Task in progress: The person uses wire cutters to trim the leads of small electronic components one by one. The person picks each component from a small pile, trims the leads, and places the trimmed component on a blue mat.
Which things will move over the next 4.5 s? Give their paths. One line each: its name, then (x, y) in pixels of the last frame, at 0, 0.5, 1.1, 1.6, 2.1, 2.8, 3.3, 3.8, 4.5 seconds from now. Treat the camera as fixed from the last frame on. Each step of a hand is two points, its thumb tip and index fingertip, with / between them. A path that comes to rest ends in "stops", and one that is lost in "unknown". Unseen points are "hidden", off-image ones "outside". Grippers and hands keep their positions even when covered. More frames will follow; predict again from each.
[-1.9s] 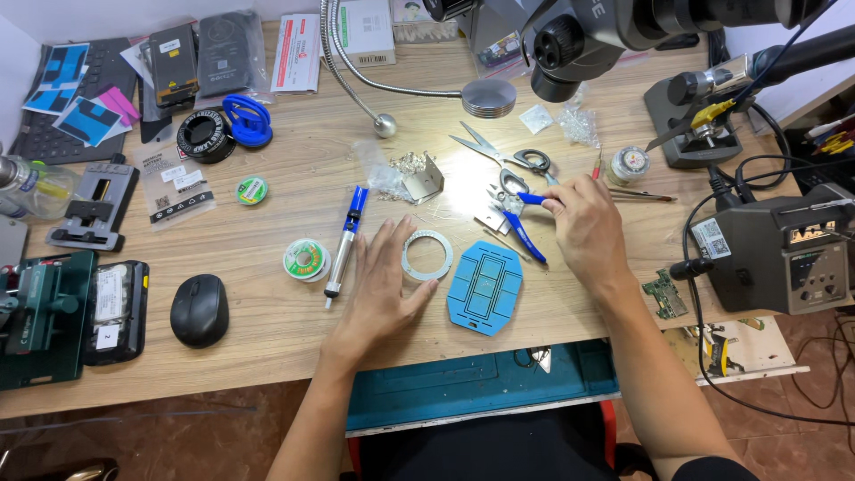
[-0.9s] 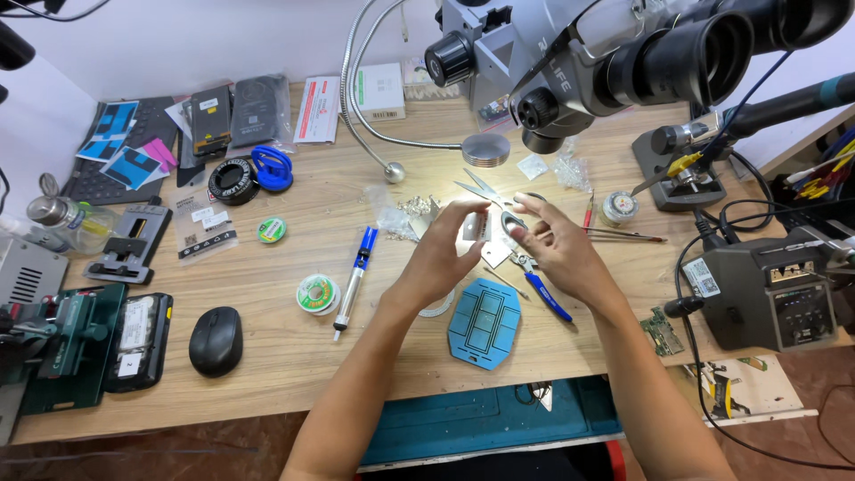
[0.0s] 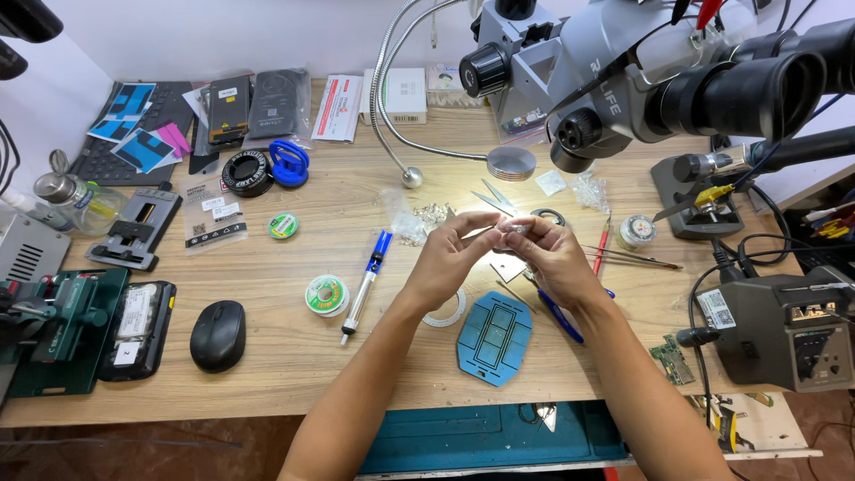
small clear plastic component bag: (512, 230) (502, 239) (518, 242) (511, 231) (511, 233) (509, 257) (496, 242) stops
left hand: (500, 232)/(501, 215) (485, 226)/(487, 237) (472, 213)/(484, 229) (487, 240)/(491, 228) (491, 221)/(475, 215) (508, 250)/(514, 245) (478, 226)/(505, 245) (478, 228)/(500, 234) (477, 222)/(496, 231)
right hand: (508, 235)/(506, 224) (509, 240)/(507, 232) (529, 235)/(528, 234) (523, 226)/(522, 212) (527, 226)/(529, 217) (512, 253)/(514, 237) (505, 227)/(511, 218) (510, 222)/(514, 219) (503, 224)/(507, 239)

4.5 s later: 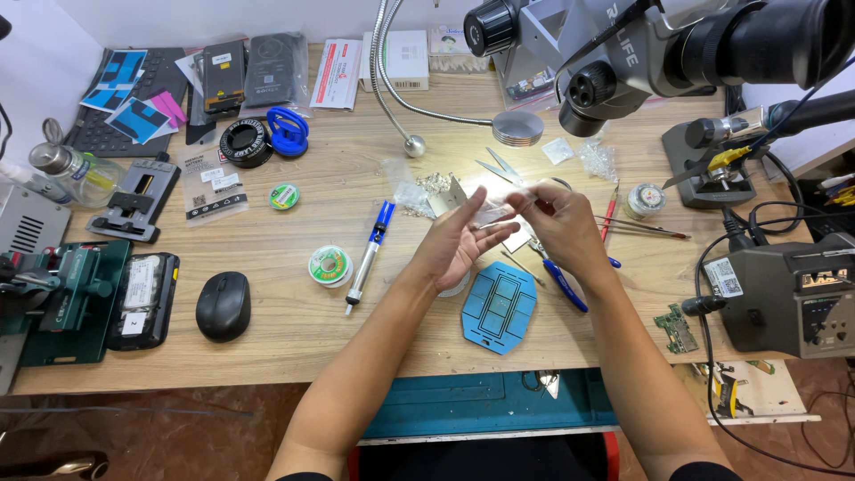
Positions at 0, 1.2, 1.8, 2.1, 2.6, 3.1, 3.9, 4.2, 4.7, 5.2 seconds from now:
small clear plastic component bag: (497, 211) (501, 221) (508, 206) (500, 208) (509, 212) (531, 189) (537, 180) stops
left hand: (482, 188)/(502, 199) (493, 202)/(497, 205) (502, 205)/(505, 208) (497, 210)/(495, 205) (496, 227)/(494, 212) (500, 217)/(500, 207) (467, 231)/(473, 232) (445, 243)/(451, 241) (452, 272)/(460, 266) (452, 274)/(462, 263)
right hand: (510, 190)/(513, 206) (507, 207)/(513, 206) (509, 205)/(521, 205) (500, 214)/(508, 213) (501, 215)/(508, 214) (527, 192)/(531, 189) (532, 188)/(539, 187) stops

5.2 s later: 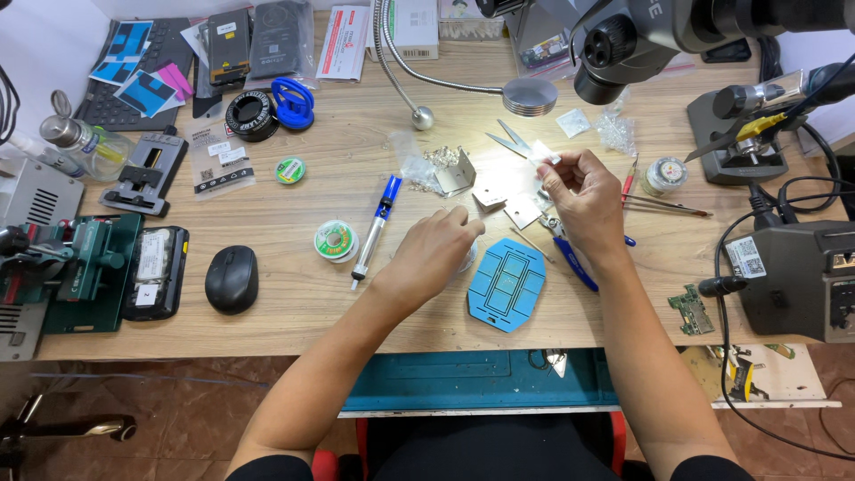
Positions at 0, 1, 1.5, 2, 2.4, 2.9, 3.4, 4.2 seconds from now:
small bent metal plate with hole: (489, 195) (489, 195) (489, 195) (489, 195) (509, 186) (498, 180) (500, 195) (506, 178)
left hand: (457, 252)/(467, 240) (499, 218)/(499, 195) (486, 171)/(495, 161) (458, 159)/(469, 146) (480, 170)/(481, 148) (501, 195)/(501, 186) (504, 210)/(507, 202) (481, 190)/(485, 178)
right hand: (541, 166)/(548, 165) (553, 179)/(557, 172) (525, 217)/(532, 202) (516, 218)/(516, 188) (522, 185)/(531, 180) (513, 185)/(513, 165) (508, 191)/(497, 190) (512, 190)/(522, 155)

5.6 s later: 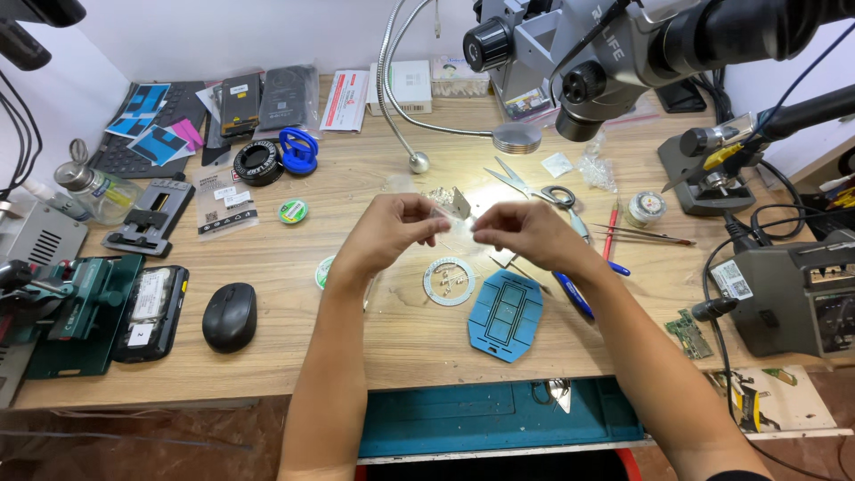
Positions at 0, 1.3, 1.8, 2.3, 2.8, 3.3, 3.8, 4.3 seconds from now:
left hand: (448, 230)/(447, 216) (436, 240)/(438, 230) (452, 248)/(450, 234) (447, 240)/(447, 238) (449, 255)/(449, 248) (444, 247)/(448, 241) (442, 209)/(438, 184) (416, 184)/(419, 172)
right hand: (473, 237)/(472, 233) (457, 267)/(461, 260) (453, 256)/(457, 248) (455, 260)/(457, 260) (459, 259)/(458, 257) (466, 268)/(465, 256) (508, 219)/(504, 217) (450, 312)/(465, 299)

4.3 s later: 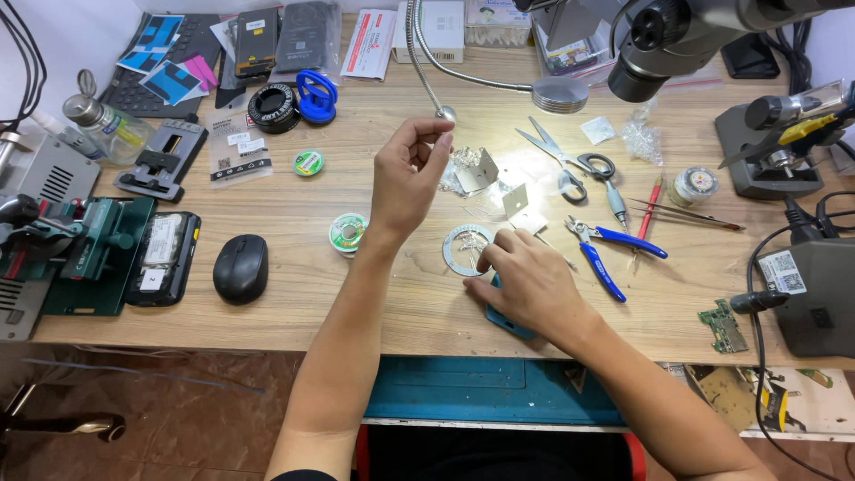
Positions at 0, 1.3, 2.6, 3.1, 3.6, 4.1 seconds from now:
blue-handled wire cutters: (596, 243) (593, 240) (537, 239) (534, 237) (534, 236) (532, 243)
tiny electronic component with wire leads: hidden (505, 206) (516, 222) (513, 219) stops
left hand: (447, 139)/(450, 126) (499, 211)/(503, 200) (509, 221)/(512, 206) (508, 221)/(512, 206) (508, 220)/(511, 206) (508, 220)/(506, 214)
right hand: (471, 282)/(488, 270) (591, 260)/(607, 226) (536, 241)/(520, 224) (535, 241)/(519, 222) (535, 243)/(519, 223) (527, 252)/(515, 231)

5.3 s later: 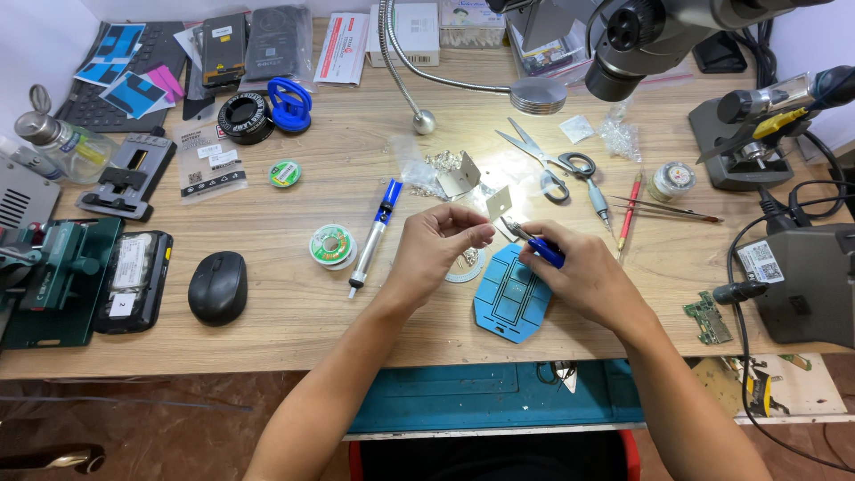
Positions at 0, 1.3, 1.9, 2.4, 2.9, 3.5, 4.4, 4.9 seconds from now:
blue-handled wire cutters: (533, 242) (519, 237) (516, 239) (516, 240) (527, 259) (579, 213) (559, 221) (547, 233)
tiny electronic component with wire leads: (496, 227) (487, 214) (487, 215) (486, 219) (496, 231) (498, 244) hidden hidden
left hand: (495, 227)/(489, 219) (479, 210)/(478, 202) (478, 211)/(478, 204) (483, 216)/(480, 207) (494, 229)/(494, 227) (498, 245)/(503, 240) (453, 249)/(451, 243) (446, 253)/(442, 251)
right hand: (524, 260)/(517, 231) (509, 237)/(493, 226) (510, 236)/(494, 228) (506, 240)/(494, 224) (512, 264)/(507, 245) (560, 222)/(575, 201) (536, 224)/(549, 199) (528, 241)/(532, 216)

